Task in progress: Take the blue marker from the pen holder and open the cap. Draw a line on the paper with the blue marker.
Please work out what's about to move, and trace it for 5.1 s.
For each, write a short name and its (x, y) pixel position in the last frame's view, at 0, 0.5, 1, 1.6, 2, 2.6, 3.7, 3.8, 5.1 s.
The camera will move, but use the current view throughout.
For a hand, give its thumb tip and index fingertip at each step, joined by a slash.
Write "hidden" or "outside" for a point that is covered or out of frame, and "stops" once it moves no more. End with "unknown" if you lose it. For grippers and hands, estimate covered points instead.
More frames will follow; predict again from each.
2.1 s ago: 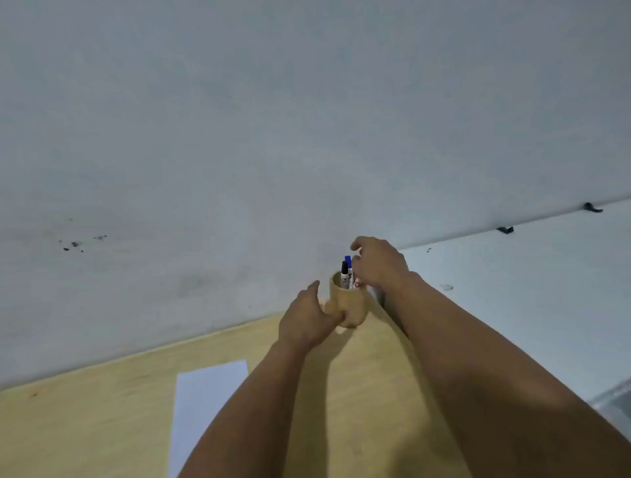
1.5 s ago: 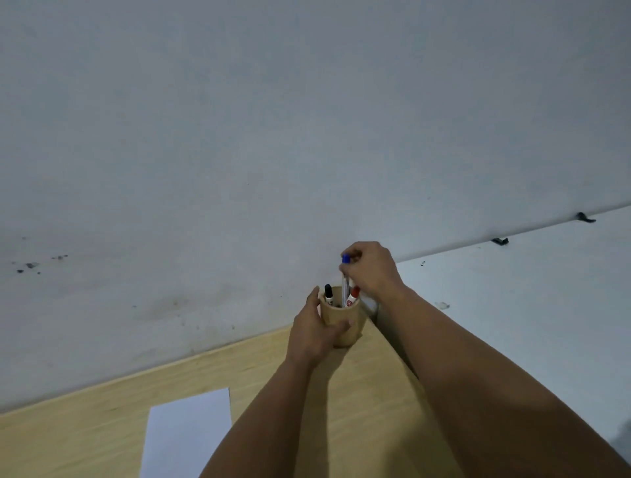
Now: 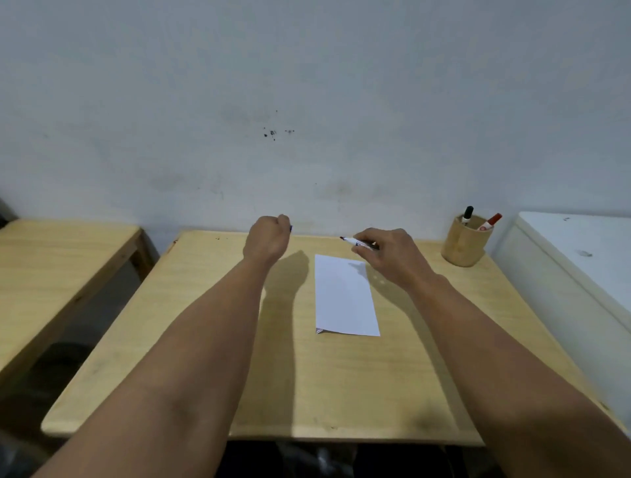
blue marker: (359, 243) (387, 241) (384, 246) (361, 269) (359, 270) (386, 256) (361, 277) (360, 277) (352, 258)
blue marker cap: (291, 229) hidden hidden hidden (295, 266) stops
white sheet of paper: (345, 295) (345, 295) (345, 295) (345, 297) (346, 300) (347, 288) (351, 309) (350, 308) (348, 305)
left hand: (280, 219)/(281, 239) (306, 260)/(291, 262) (311, 269)/(297, 269) (331, 288)/(312, 269) (337, 277)/(319, 264) (331, 253)/(336, 268) (335, 293)/(326, 295) (345, 309)/(332, 299) (333, 328)/(328, 284)
right hand: (358, 246)/(356, 240) (384, 233)/(377, 216) (360, 241)/(362, 233) (349, 273)/(341, 259) (346, 274)/(338, 259) (367, 256)/(378, 237) (368, 285)/(361, 253) (366, 284)/(360, 254) (329, 242)/(330, 259)

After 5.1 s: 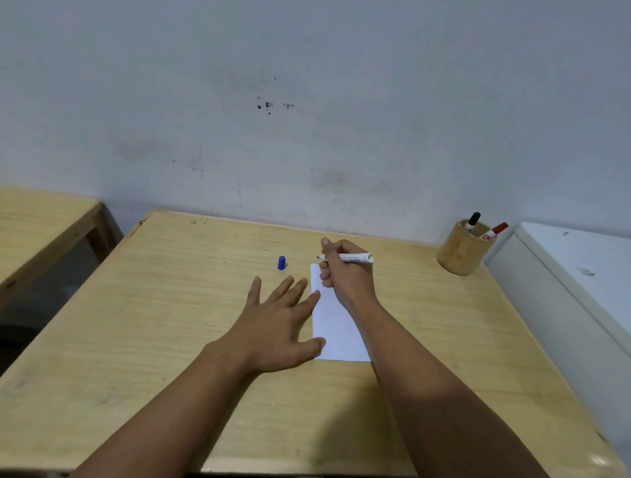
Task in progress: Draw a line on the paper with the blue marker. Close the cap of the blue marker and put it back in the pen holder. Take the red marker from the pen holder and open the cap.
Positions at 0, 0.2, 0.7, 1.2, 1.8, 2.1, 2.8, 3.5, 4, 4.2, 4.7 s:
blue marker: (347, 258) (348, 260) (345, 260) (341, 260) (353, 249) (363, 230) (375, 224) (545, 188) (497, 213) (493, 234) (493, 234)
blue marker cap: (282, 262) (282, 262) (282, 262) (282, 262) (282, 260) (286, 243) (361, 206) (564, 154) (508, 194) (504, 226) (504, 226)
red marker: (489, 235) (489, 235) (489, 235) (489, 235) (489, 235) (489, 235) (489, 235) (489, 235) (487, 233) (486, 232) (542, 185)
red marker cap: (500, 228) (500, 228) (500, 228) (500, 228) (500, 228) (500, 228) (500, 228) (500, 228) (498, 226) (497, 226) (569, 144)
left hand: (322, 338)/(318, 286) (329, 346)/(317, 286) (330, 351)/(305, 281) (330, 356)/(304, 281) (283, 263)/(286, 253) (289, 245)/(290, 238) (352, 194)/(354, 193) (481, 232)/(458, 204) (488, 252)/(468, 225) (480, 249)/(462, 225) (469, 221)/(453, 205)
right hand: (323, 239)/(322, 258) (325, 249)/(324, 263) (322, 253)/(324, 268) (320, 257)/(323, 270) (326, 231)/(332, 250) (350, 232)/(347, 215) (367, 233)/(366, 220) (530, 179)/(536, 171) (491, 204)/(498, 197) (486, 219)/(489, 226) (563, 148)/(553, 152)

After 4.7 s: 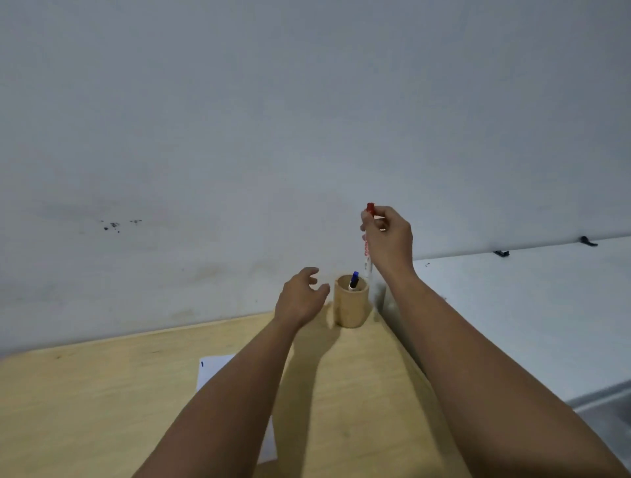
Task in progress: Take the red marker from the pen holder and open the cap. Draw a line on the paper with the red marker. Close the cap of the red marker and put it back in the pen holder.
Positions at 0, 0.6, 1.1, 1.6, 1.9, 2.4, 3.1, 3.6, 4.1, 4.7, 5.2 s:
red marker: (368, 241) (186, 320) (249, 323) (255, 320) (231, 370) (221, 389) (221, 355) (221, 355) (223, 354) (234, 332) (228, 348)
red marker cap: (371, 208) (169, 310) (165, 333) (162, 352) (160, 362) (160, 362) (160, 362) (160, 362) (160, 362) (157, 360) (174, 321)
left hand: (328, 284)/(317, 270) (163, 288)/(164, 324) (172, 364)/(158, 369) (159, 355)/(142, 354) (189, 422)/(200, 400) (192, 465)/(191, 410) outside/(171, 387) outside/(165, 389) outside/(165, 389) (156, 363)/(162, 359) (163, 319)/(171, 314)
right hand: (368, 212)/(364, 215) (187, 329)/(186, 328) (243, 311)/(232, 301) (234, 323)/(236, 310) (212, 371)/(209, 357) (193, 387)/(201, 373) (199, 348)/(200, 367) (204, 358)/(202, 375) (205, 357)/(206, 374) (197, 329)/(210, 343) (214, 332)/(206, 329)

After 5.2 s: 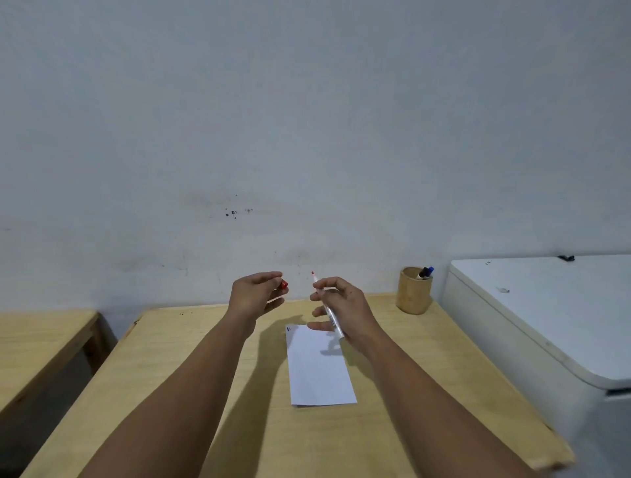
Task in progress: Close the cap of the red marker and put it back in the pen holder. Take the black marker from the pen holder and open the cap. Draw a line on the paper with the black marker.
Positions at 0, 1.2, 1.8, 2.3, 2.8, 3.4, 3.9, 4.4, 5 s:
red marker: (328, 306) (428, 242) hidden hidden (413, 270) stops
red marker cap: (283, 285) (435, 219) (424, 242) (416, 259) stops
black marker: (419, 277) hidden hidden (422, 270) (427, 225) (313, 321) (296, 323) (325, 305) (338, 302)
black marker cap: (424, 272) (424, 272) (426, 268) (428, 265) (375, 275) (292, 292) (271, 299) (267, 308) (264, 318)
left hand: (277, 282)/(282, 279) (403, 281)/(385, 254) (421, 295)/(405, 276) (420, 295)/(403, 273) (395, 273)/(381, 259) (270, 267)/(268, 298) (273, 279)/(261, 309) (272, 305)/(253, 318) (273, 311)/(256, 320)
right hand: (318, 293)/(312, 291) (424, 232)/(431, 228) (416, 258)/(420, 269) (414, 262)/(418, 268) (455, 188)/(443, 204) (295, 299)/(289, 294) (269, 309)/(277, 306) (315, 284)/(318, 282) (328, 292)/(320, 287)

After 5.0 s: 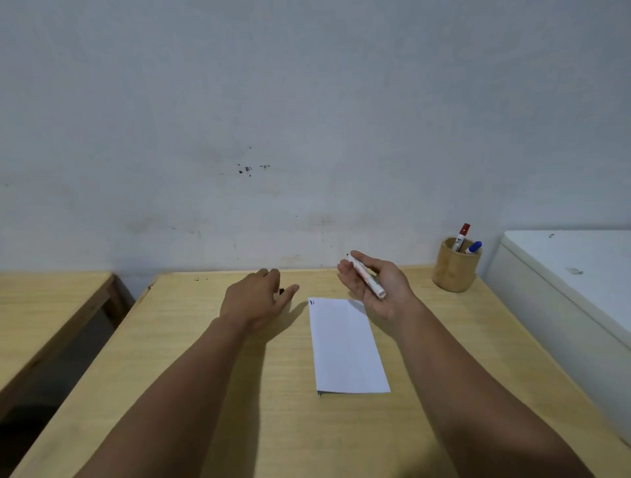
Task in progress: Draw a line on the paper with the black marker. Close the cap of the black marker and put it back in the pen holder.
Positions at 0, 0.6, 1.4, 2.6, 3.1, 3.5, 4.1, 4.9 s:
black marker: (367, 277) (352, 276) (340, 295) (333, 295) (344, 291) (350, 269) (331, 262) (450, 211)
black marker cap: (282, 291) (281, 295) (281, 295) (281, 295) (281, 295) (281, 293) (310, 239) (447, 190)
left hand: (293, 284)/(274, 293) (326, 357)/(315, 302) (318, 369)/(299, 314) (317, 390)/(290, 316) (315, 356)/(290, 314) (283, 293)/(289, 290) (304, 232)/(309, 230) (412, 244)/(402, 216)
right hand: (356, 266)/(346, 259) (336, 271)/(329, 277) (318, 289)/(321, 304) (312, 298)/(314, 310) (319, 286)/(324, 300) (317, 262)/(331, 276) (331, 269)/(334, 260) (444, 211)/(449, 205)

